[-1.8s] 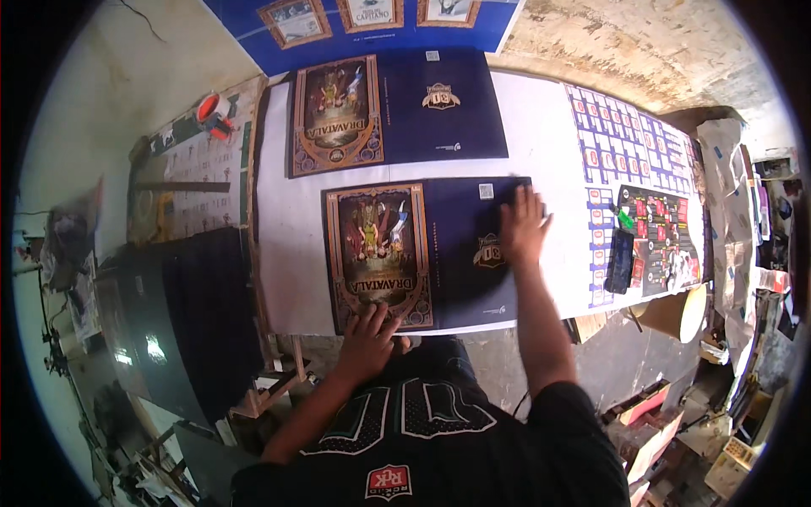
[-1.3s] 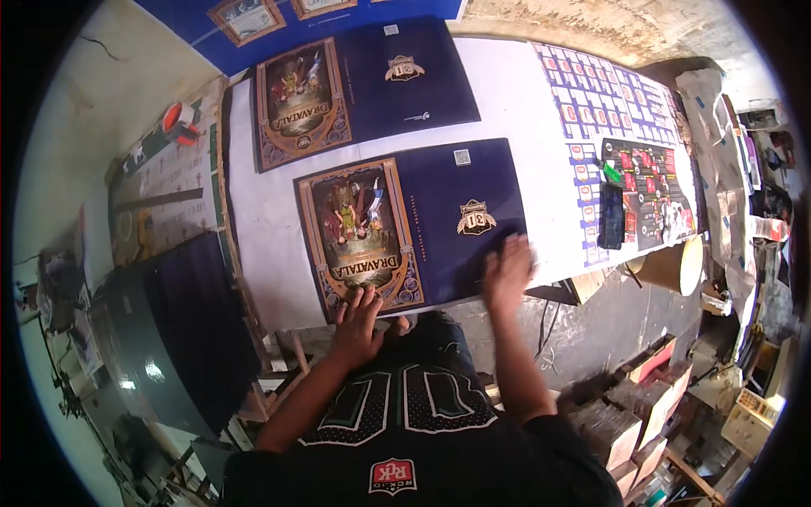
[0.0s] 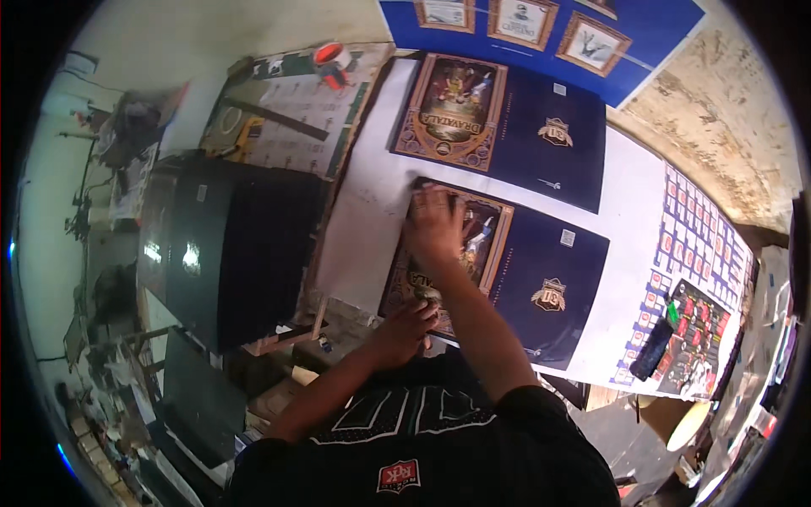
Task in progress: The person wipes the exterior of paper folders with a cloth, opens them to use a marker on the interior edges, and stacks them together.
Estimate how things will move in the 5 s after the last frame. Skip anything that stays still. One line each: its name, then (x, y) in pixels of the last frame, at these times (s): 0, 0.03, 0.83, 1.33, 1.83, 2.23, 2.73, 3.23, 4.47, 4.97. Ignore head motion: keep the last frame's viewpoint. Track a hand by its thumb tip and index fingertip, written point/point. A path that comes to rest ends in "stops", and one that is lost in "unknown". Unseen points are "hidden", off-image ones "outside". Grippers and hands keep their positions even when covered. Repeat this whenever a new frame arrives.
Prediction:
navy Dravatala folder: (502, 271) (502, 271) (502, 271) (502, 271) (502, 271) (476, 276) (480, 152) (477, 123) stops
navy Dravatala folder: (184, 247) (184, 247) (184, 247) (184, 247) (184, 247) (184, 247) (184, 247) (184, 247) (331, 335) (199, 259)
black cloth: (424, 196) (397, 200) (506, 276) (522, 322) (488, 257) (588, 292) (628, 195) (524, 208) hidden (302, 298)
left hand: (415, 342)/(430, 319) (416, 342)/(432, 319) (378, 345)/(374, 317) (368, 319)/(368, 293) (364, 308)/(367, 288) (377, 269)/(373, 260) (321, 155)/(328, 141) (228, 331)/(209, 319) (205, 364)/(198, 355) (139, 331)/(135, 313)
right hand: (415, 221)/(427, 195) (395, 229)/(403, 202) (492, 279)/(504, 257) (503, 331)/(522, 315) (472, 273)/(484, 250) (575, 285)/(580, 282) (623, 204)/(628, 190) (511, 189)/(506, 193) (554, 367)/(564, 343) (292, 321)/(260, 286)

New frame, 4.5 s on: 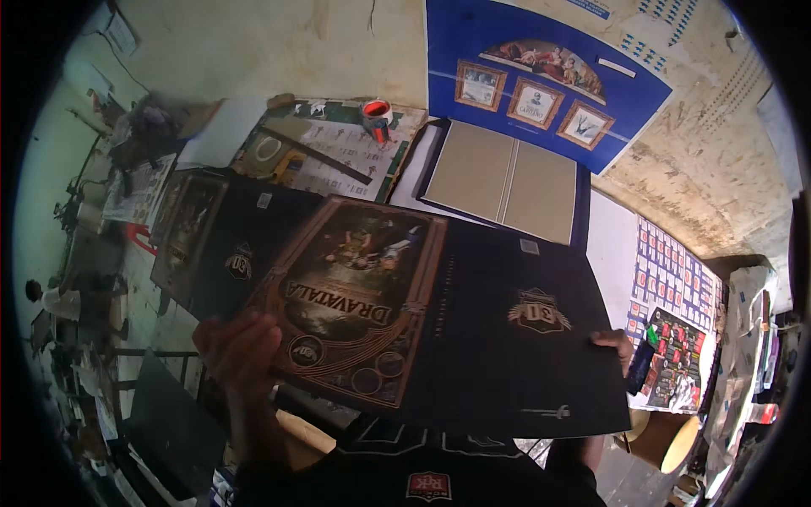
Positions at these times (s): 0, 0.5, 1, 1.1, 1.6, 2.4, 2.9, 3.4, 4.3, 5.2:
navy Dravatala folder: (437, 317) (260, 250) (252, 250) stops
black cloth: hidden (379, 301) (513, 317) (500, 319) (502, 288) (362, 160) stops
red and blue tape dispenser: (376, 119) (376, 119) (376, 119) (376, 119) (376, 119) (376, 119) (376, 119) (376, 119) (363, 102) (341, 118)
left hand: (279, 341)/(272, 330) (158, 306)/(159, 286) (406, 343)/(405, 328) (459, 321)/(452, 294) (348, 279)/(315, 258) (272, 186)/(270, 182) (244, 137)/(245, 133) (224, 184)/(217, 184) (354, 121)/(354, 111) (235, 161)/(228, 156)
right hand: (590, 351)/(594, 337) (375, 315)/(355, 277) (511, 287)/(503, 293) (502, 290)/(494, 296) (502, 259)/(496, 262) (398, 256)/(404, 228) unknown

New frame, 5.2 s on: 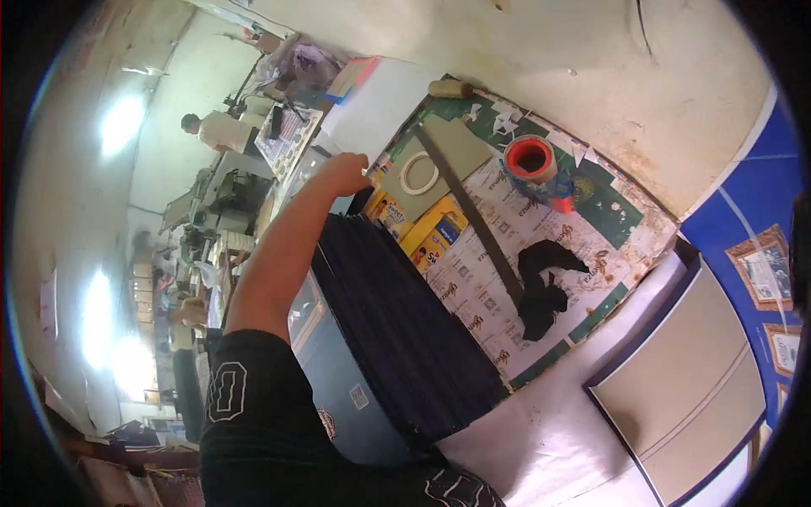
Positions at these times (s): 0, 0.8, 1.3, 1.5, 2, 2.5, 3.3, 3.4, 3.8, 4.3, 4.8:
navy Dravatala folder: (691, 387) (691, 387) (691, 387) (685, 385) (625, 456) outside stops
black and white marker: hidden hidden hidden hidden hidden outside (622, 480) (614, 473) (587, 487) outside (566, 487)
left hand: (368, 179)/(362, 165) (350, 207)/(343, 201) (425, 203)/(415, 171) (424, 182)/(419, 160) (205, 311)/(185, 286) outside (535, 478)/(534, 442) (534, 478)/(531, 443) (555, 500)/(562, 484) outside outside
right hand: outside outside/(589, 505) (602, 495)/(611, 491) (626, 448)/(663, 419) (547, 495)/(569, 485) outside (630, 485)/(631, 470) (620, 474)/(619, 460) (579, 487)/(579, 480) outside (559, 478)/(564, 463)

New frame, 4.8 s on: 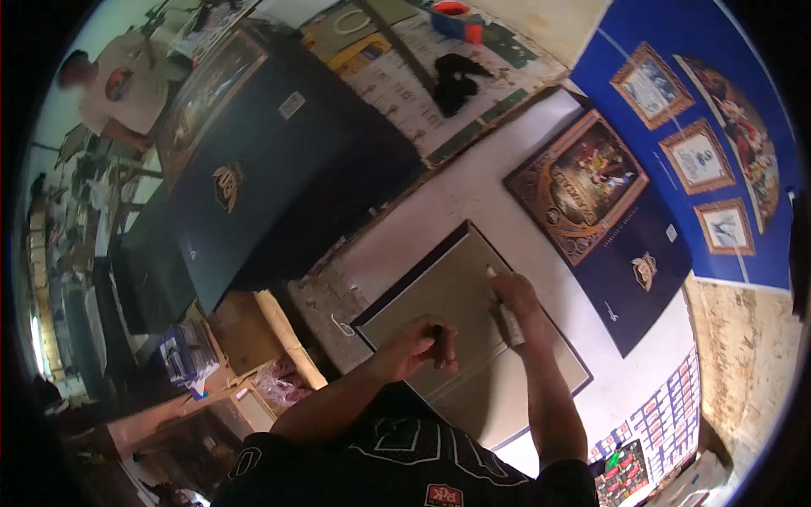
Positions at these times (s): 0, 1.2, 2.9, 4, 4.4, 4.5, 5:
navy Dravatala folder: (228, 152) (210, 123) hidden (286, 115) (278, 44) (297, 106) (275, 148)
navy Dravatala folder: hidden hidden (353, 171) (251, 202) (218, 115) (239, 196) (210, 231)
black and white marker: (506, 308) (213, 191) hidden (204, 178) (89, 154) (217, 240) (520, 335)
left hand: (423, 333)/(447, 330) (161, 223)/(162, 221) (169, 195)/(174, 187) (167, 196)/(164, 188) (175, 250)/(172, 244) (186, 256)/(184, 251) (353, 339)/(355, 328)
right hand: (494, 301)/(497, 273) (215, 209)/(205, 191) unknown

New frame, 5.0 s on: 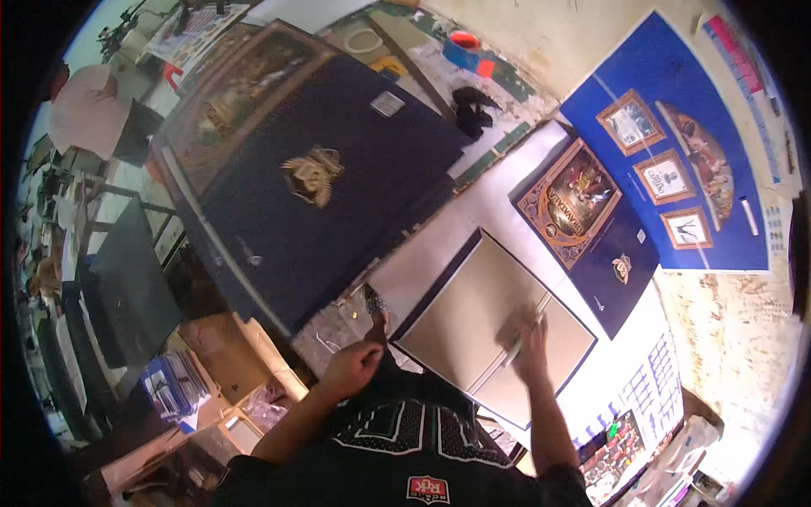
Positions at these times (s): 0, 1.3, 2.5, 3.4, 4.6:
black and white marker: (526, 330) (526, 241) stops
left hand: (377, 353)/(377, 342) (480, 267)/(473, 246) stops
right hand: (503, 338)/(521, 310) (506, 244)/(504, 232) stops

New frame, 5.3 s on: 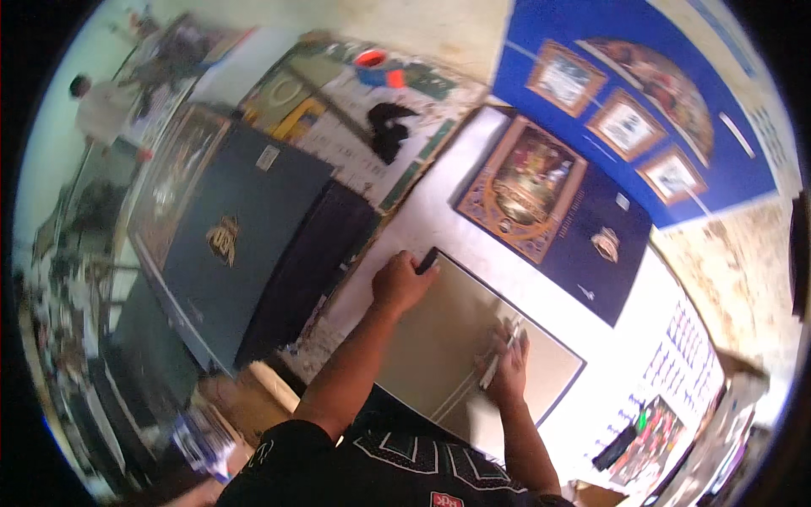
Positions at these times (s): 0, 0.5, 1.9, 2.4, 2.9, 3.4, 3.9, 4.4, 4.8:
navy Dravatala folder: (471, 361) (493, 407) outside outside outside outside outside outside outside
black and white marker: (501, 354) (504, 376) hidden outside outside outside outside (647, 498) (646, 498)
left hand: (433, 268)/(412, 268) (487, 341)/(493, 338) outside outside outside outside (693, 474)/(687, 435) (657, 467)/(649, 436) (651, 472)/(642, 445)
right hand: (484, 351)/(499, 330) (470, 367)/(518, 337) unknown

